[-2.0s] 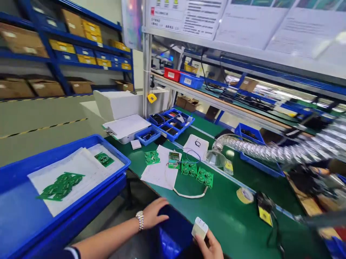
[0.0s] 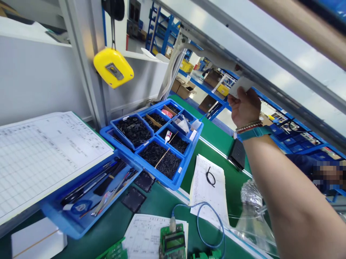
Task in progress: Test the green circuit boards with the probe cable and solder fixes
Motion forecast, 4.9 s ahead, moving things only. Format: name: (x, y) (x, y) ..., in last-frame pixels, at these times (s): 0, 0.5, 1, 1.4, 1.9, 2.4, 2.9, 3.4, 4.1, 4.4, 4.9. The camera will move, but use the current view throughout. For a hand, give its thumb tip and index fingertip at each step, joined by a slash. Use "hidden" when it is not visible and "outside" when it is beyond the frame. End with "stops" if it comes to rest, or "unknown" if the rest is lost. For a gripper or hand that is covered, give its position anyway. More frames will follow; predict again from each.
blue USB cable: (208, 209) (208, 209) (208, 209) (201, 203) (200, 193) (198, 181) (203, 175) (203, 177) (203, 177) (202, 180) (200, 187)
green tester board with LCD: (174, 246) (174, 246) outside outside (178, 255) (179, 254) (180, 253) (179, 254) (179, 254) (180, 253) (179, 257)
right hand: (239, 86)/(244, 86) (235, 101)/(235, 97) outside (201, 229)/(197, 226) (197, 181)/(195, 176) (221, 108)/(221, 109) (228, 99)/(227, 99) (229, 99)/(230, 99) (227, 100)/(233, 101) (231, 101)/(228, 101) (234, 98)/(233, 95)

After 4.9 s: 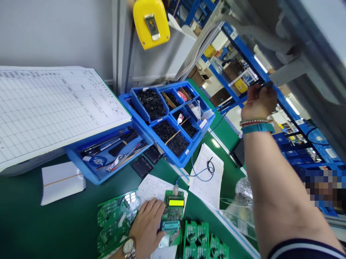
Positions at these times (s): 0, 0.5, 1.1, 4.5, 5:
green tester board with LCD: (173, 217) (175, 216) (175, 218) (188, 220) (188, 220)
right hand: (266, 88)/(268, 83) (252, 104)/(248, 103) (251, 112)/(253, 112) unknown

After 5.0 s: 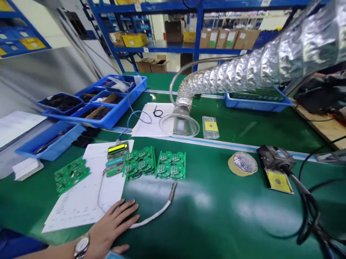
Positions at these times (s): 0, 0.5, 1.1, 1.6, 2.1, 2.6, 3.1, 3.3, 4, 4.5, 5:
white probe cable: (135, 225) (133, 218) (140, 166) (146, 146) (147, 138) (147, 142) (145, 138) (142, 134) (144, 135) (144, 135) (140, 135)
green circuit board panel: (139, 163) (139, 163) (139, 163) (143, 164) (147, 164) (170, 170) (147, 189) (142, 209) (138, 210) stops
green circuit board panel: (171, 165) (171, 165) (171, 165) (171, 165) (170, 166) (214, 164) stops
green circuit board panel: hidden hidden hidden hidden hidden (188, 166) (174, 170) stops
left hand: (129, 238)/(140, 218) (119, 235)/(130, 224) (109, 166)/(118, 164) (141, 149)/(144, 142) (145, 177)/(156, 148) (178, 179)/(184, 156) (148, 202)/(159, 175) (138, 230)/(149, 194) (125, 232)/(136, 188) (125, 231)/(136, 189) (129, 211)/(137, 180)

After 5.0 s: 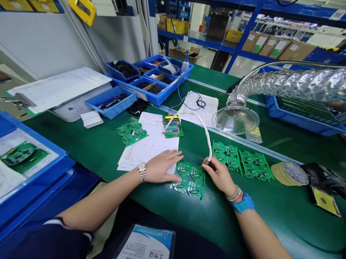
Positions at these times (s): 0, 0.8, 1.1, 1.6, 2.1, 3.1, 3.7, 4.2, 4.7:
white probe cable: (197, 116) (195, 122) (201, 119) (208, 118) (210, 125) (208, 126) (204, 123) stops
green circuit board panel: (188, 180) (188, 180) (192, 180) (192, 184) (197, 186) (198, 189) stops
left hand: (181, 179)/(184, 155) (182, 139)/(181, 130) (201, 196)/(197, 169) (189, 198)/(192, 186) (184, 200)/(191, 167) (186, 198)/(191, 169) (185, 202)/(191, 170) stops
right hand: (203, 164)/(204, 166) (203, 165)/(204, 166) (208, 162)/(209, 163) (214, 161)/(214, 161) (213, 174)/(213, 174) (212, 175)/(213, 177) stops

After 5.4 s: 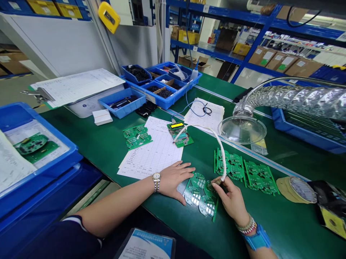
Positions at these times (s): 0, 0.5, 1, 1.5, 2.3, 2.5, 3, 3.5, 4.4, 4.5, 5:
white probe cable: (211, 130) (209, 125) (206, 125) (207, 126) (205, 127) (205, 126) (205, 129) (206, 129) (207, 129) (209, 128) (211, 135)
green circuit board panel: (137, 136) (137, 136) (137, 136) (137, 136) (137, 136) (139, 136) (167, 147) (230, 162) (224, 159) stops
left hand: (186, 207)/(195, 176) (186, 208)/(195, 178) (186, 208)/(196, 179) (186, 209)/(195, 178) (176, 173)/(176, 151) (152, 150)/(147, 129) (166, 161)/(169, 138) (219, 169)/(228, 148) (185, 207)/(197, 176) (185, 205)/(196, 175) (184, 197)/(193, 168)
right hand: (214, 184)/(215, 185) (210, 180)/(210, 180) (204, 178)/(203, 177) (202, 178)/(202, 178) (201, 178)/(202, 179) (201, 179)/(202, 180) (200, 177)/(202, 180) (200, 177)/(202, 180) (201, 177)/(202, 178) (203, 179)/(204, 179) (209, 194)/(208, 193)

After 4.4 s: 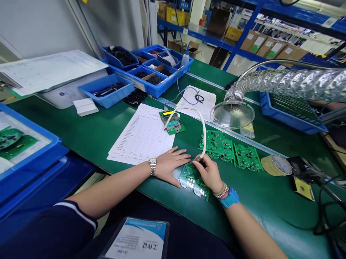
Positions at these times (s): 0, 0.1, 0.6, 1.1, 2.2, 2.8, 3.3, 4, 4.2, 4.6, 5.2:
white probe cable: (199, 114) (201, 113) (203, 120) (203, 120) (200, 120) (200, 119) (201, 119) (195, 113) (195, 113) (191, 112) (192, 113)
left hand: (181, 188)/(191, 160) (181, 186)/(190, 159) (179, 180)/(186, 154) stops
right hand: (195, 160)/(196, 161) (197, 162)/(197, 162) (202, 175)/(201, 174) (201, 175)/(201, 174) (199, 175)/(199, 175) (199, 175)/(199, 175) (199, 175)/(200, 175) (187, 168)/(187, 167) (188, 168)/(187, 167) (184, 167)/(185, 168) (184, 168)/(185, 168)

